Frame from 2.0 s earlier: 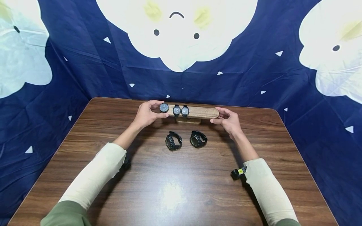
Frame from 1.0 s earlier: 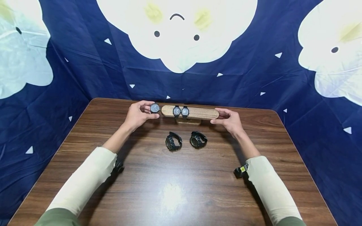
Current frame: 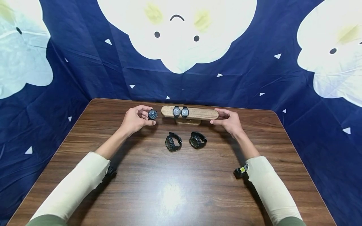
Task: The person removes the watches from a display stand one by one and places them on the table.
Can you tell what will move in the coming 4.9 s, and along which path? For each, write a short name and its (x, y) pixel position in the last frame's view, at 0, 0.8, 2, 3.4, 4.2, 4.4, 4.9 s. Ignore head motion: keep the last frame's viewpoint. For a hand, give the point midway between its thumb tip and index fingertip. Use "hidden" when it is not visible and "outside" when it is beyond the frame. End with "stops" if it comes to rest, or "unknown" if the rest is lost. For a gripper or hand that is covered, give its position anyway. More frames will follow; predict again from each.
black round-faced watch: (152, 115) (152, 120) (151, 131) (151, 137) stops
left hand: (149, 116) (148, 122) (148, 133) (149, 138) stops

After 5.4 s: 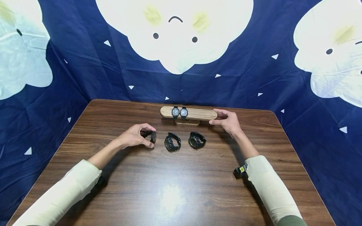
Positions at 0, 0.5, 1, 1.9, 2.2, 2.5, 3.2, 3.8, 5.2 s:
left hand: (149, 139) (150, 132) (154, 119) (165, 113) (167, 113) (168, 114) (170, 113) stops

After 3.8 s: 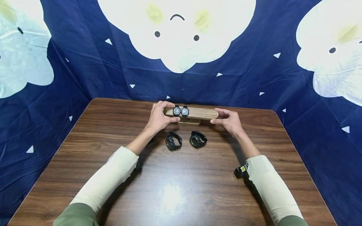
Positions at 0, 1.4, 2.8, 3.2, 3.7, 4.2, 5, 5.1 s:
black square-faced watch with thin strap: (176, 111) (177, 111) (176, 111) (176, 110) (175, 110) (174, 109) (169, 107) (168, 106)
left hand: (172, 113) (173, 112) (172, 112) (172, 112) (171, 111) (169, 111) (164, 108) (164, 107)

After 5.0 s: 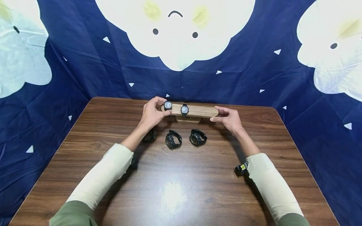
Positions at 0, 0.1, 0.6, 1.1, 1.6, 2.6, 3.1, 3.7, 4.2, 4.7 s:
black square-faced watch with thin strap: (168, 105) (167, 105) (164, 104) (163, 107) (160, 106) (157, 110) (158, 116) (159, 127) (160, 137) (162, 145)
left hand: (164, 106) (163, 106) (160, 106) (159, 106) (157, 105) (153, 111) (154, 118) (155, 129) (155, 140) (158, 148)

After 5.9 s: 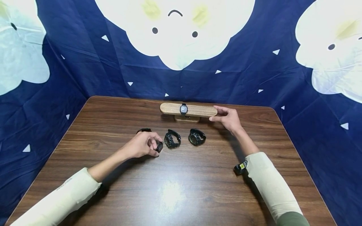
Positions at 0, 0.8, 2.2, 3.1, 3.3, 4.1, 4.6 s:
left hand: (154, 150) (156, 147) (156, 110) (170, 109) (172, 110) (179, 110) (181, 111)

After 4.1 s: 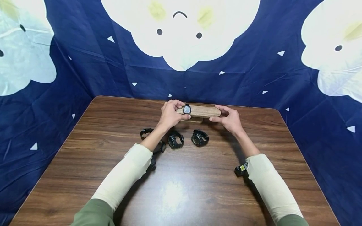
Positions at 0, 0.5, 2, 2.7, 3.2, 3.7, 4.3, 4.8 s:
black square-faced watch with pale dial: (187, 110) (187, 109) (184, 108) (181, 107) (178, 107) (176, 107) (173, 106) (170, 105)
left hand: (182, 111) (184, 111) (180, 110) (177, 108) (174, 108) (172, 108) (169, 107) (165, 106)

